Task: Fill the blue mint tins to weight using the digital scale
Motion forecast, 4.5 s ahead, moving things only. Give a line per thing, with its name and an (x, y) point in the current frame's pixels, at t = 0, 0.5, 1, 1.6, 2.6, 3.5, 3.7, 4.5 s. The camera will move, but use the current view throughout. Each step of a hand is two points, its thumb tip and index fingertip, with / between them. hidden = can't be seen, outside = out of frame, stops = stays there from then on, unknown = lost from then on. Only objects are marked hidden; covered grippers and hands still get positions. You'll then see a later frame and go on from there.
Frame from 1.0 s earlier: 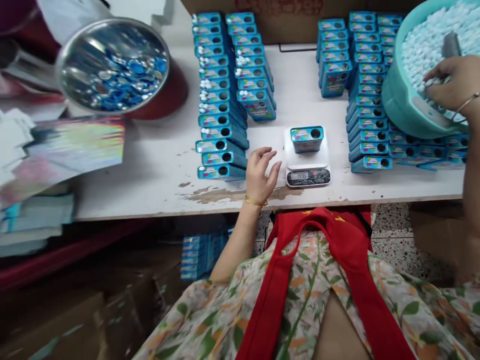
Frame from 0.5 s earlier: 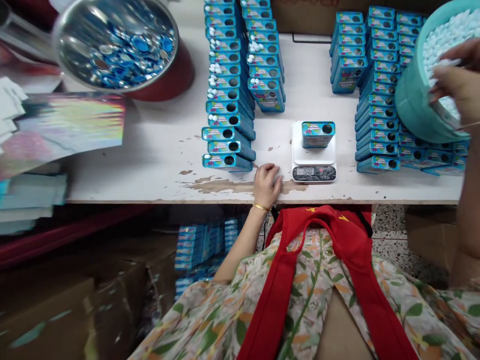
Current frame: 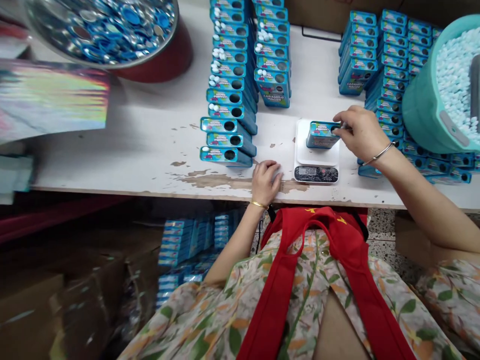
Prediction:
blue mint tin: (323, 135) (323, 135) (323, 135) (326, 136) (287, 91) (324, 138) stops
left hand: (282, 173)/(281, 166) (281, 172)/(280, 166) (280, 172)/(280, 166) (326, 145)/(325, 117) (291, 96)/(289, 94) (286, 165)/(284, 157) (288, 172)/(285, 163) (324, 153)/(322, 130)
right hand: (334, 129)/(331, 125) (356, 121)/(360, 125) (343, 159)/(345, 156) (341, 179)/(335, 181) (342, 195)/(337, 190) (348, 183)/(344, 185) (350, 146)/(346, 149) (475, 111)/outside

